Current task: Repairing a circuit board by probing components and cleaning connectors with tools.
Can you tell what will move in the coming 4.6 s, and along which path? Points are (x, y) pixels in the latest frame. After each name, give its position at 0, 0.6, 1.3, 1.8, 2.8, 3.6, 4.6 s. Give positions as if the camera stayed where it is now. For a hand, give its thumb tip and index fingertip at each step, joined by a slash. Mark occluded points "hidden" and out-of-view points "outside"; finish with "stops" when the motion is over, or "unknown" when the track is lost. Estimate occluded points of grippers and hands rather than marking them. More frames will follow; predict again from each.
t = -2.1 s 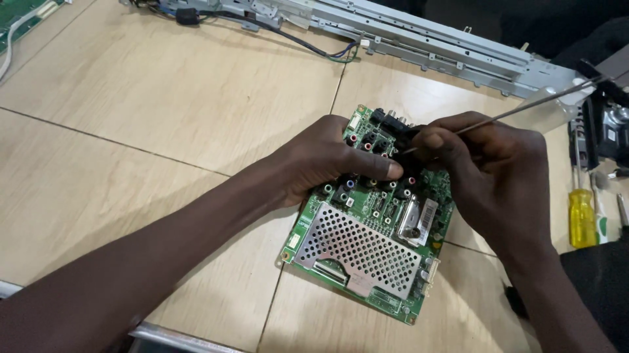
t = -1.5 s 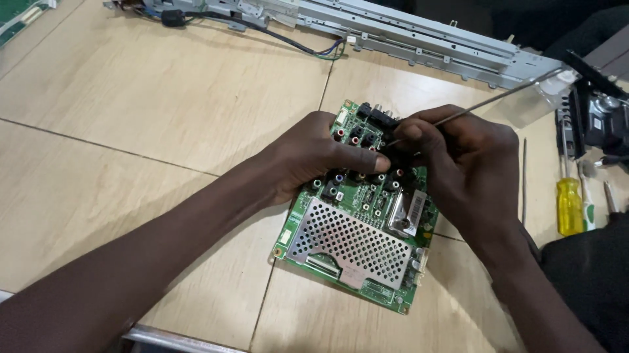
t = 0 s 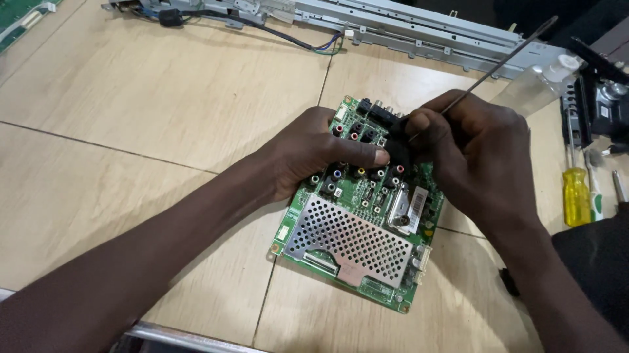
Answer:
green circuit board with perforated metal shield: (359, 205) (356, 202) (358, 201) (356, 202) (321, 228) (327, 241) (317, 243)
long metal needle: (484, 78) (480, 83) (504, 77) (456, 89) (382, 110) stops
small black cloth scrap: (399, 150) (399, 147) (408, 135) (417, 145) (369, 159) hidden hidden
left hand: (387, 162)/(393, 142) (384, 161)/(379, 147) (383, 159)/(369, 149) (375, 107)/(386, 139) (362, 135)/(369, 164) (352, 178)/(364, 178) (355, 184)/(371, 179)
right hand: (417, 107)/(413, 125) (411, 117)/(404, 130) (437, 99)/(428, 118) (428, 160)/(404, 145) (376, 166)/(374, 155) (353, 142)/(346, 127) (366, 151)/(350, 144)

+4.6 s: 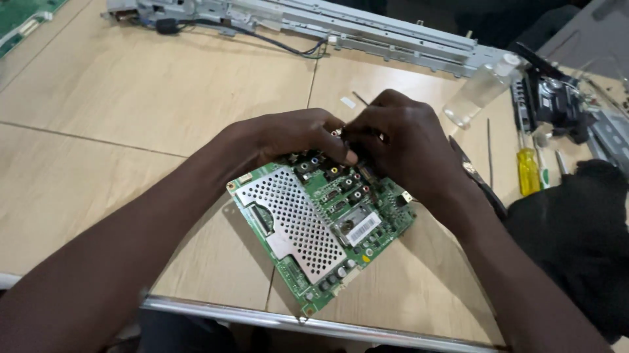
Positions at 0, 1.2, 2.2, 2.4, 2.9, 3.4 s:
green circuit board with perforated metal shield: (321, 218) (318, 199) (314, 193) (317, 197) (315, 205) (337, 158)
small black cloth scrap: hidden (378, 167) (370, 158) (394, 140) hidden hidden
left hand: (353, 163)/(364, 161) (347, 145)/(349, 161) (351, 156)/(351, 156) (338, 144)/(340, 144) (355, 152)/(359, 160) (339, 95)/(344, 93)
right hand: (359, 138)/(345, 132) (380, 166)/(369, 161) (367, 155)/(370, 146) (394, 126)/(392, 117) (366, 185)/(363, 159) (449, 103)/(431, 107)

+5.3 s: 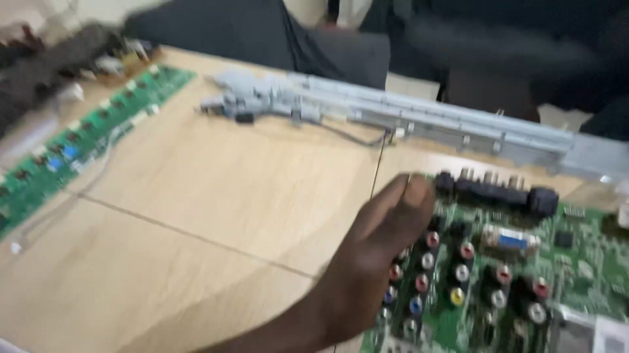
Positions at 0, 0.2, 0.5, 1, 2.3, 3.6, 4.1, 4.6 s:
green circuit board with perforated metal shield: (511, 304) (469, 309) (455, 322) (441, 298) (419, 300) (416, 286) (422, 311) (416, 310)
long metal needle: hidden hidden hidden hidden hidden hidden (496, 259) (470, 277)
left hand: (409, 198)/(408, 184) (408, 207)/(417, 194) (406, 213)/(415, 206) (402, 210)/(398, 197) (394, 210)/(389, 237) (394, 197)/(369, 219) (408, 212)/(394, 237) (406, 212)/(397, 238)

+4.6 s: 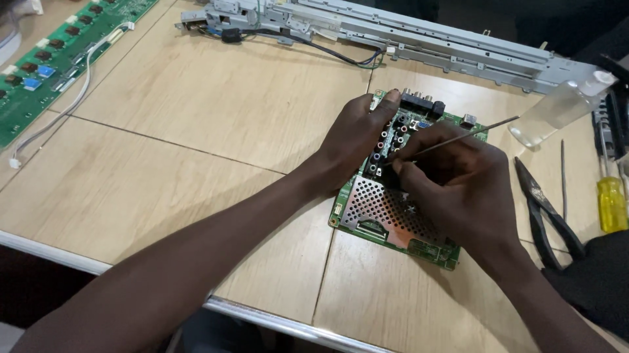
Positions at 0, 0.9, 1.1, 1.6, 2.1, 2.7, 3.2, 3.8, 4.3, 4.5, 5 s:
long metal needle: (452, 141) (482, 137) (466, 143) (454, 149) (463, 148) (459, 152) (463, 153) (466, 154) (464, 154) (464, 155) (465, 172)
left hand: (397, 89)/(387, 120) (402, 92)/(385, 120) (398, 93)/(380, 122) (399, 93)/(379, 122) (399, 95)/(378, 123) (398, 95)/(374, 123) (398, 94)/(376, 121) (400, 94)/(380, 124) (401, 95)/(379, 123) (401, 95)/(381, 123) (399, 97)/(384, 125)
right hand: (400, 163)/(401, 159) (415, 155)/(427, 152) (409, 164)/(411, 174) (401, 168)/(400, 178) (404, 164)/(412, 172) (399, 168)/(409, 171) (398, 164)/(412, 172) (398, 164)/(410, 169) (397, 165)/(411, 170) (401, 167)/(406, 171) (398, 176)/(413, 180)

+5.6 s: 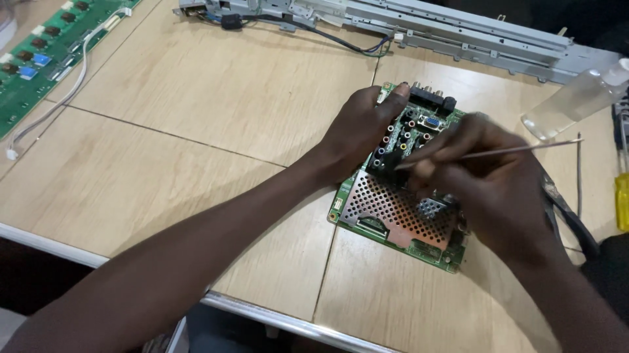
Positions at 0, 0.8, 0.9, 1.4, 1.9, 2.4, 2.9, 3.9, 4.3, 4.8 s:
green circuit board with perforated metal shield: (408, 178) (414, 183) (412, 191) (390, 238) (380, 239) (398, 232) (390, 235) (393, 247) (395, 253) (395, 253)
long metal needle: (489, 153) (623, 109) outside (548, 126) (527, 138) (572, 115) (474, 183) (481, 216) (485, 188) (480, 208)
small black cloth scrap: (391, 169) (508, 120) (517, 119) (502, 139) (485, 153) (470, 147) (374, 198) (376, 210) (386, 210) (384, 216)
left hand: (407, 83)/(385, 115) (404, 82)/(403, 81) (406, 84)/(404, 87) (423, 145)/(387, 157) (412, 133)/(417, 139) (415, 82)/(417, 139) (423, 96)/(428, 138) (445, 147)/(412, 173) (443, 150)/(406, 176) (441, 151)/(403, 174)
right hand: (420, 168)/(446, 170) (570, 120)/(604, 104) (583, 118)/(618, 102) (565, 136)/(595, 116) (544, 145)/(579, 124) (524, 135)/(552, 124) (413, 197)/(430, 198) (403, 214)/(413, 224) (426, 198)/(441, 199) (409, 212)/(419, 219)

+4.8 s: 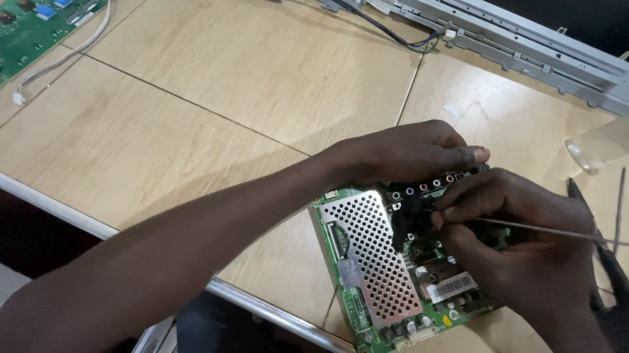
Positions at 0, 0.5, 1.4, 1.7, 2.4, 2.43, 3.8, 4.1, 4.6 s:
long metal needle: (529, 227) (521, 226) (514, 197) (506, 200) (529, 196) (527, 197) (501, 201) (512, 196) (506, 197)
right hand: (441, 217)/(454, 227) (437, 219)/(452, 230) (436, 211)/(453, 203) (437, 207)/(448, 206) (471, 202)/(513, 205) (472, 204)/(514, 206) (448, 208)/(495, 215) (458, 195)/(509, 209) (456, 203)/(501, 212)

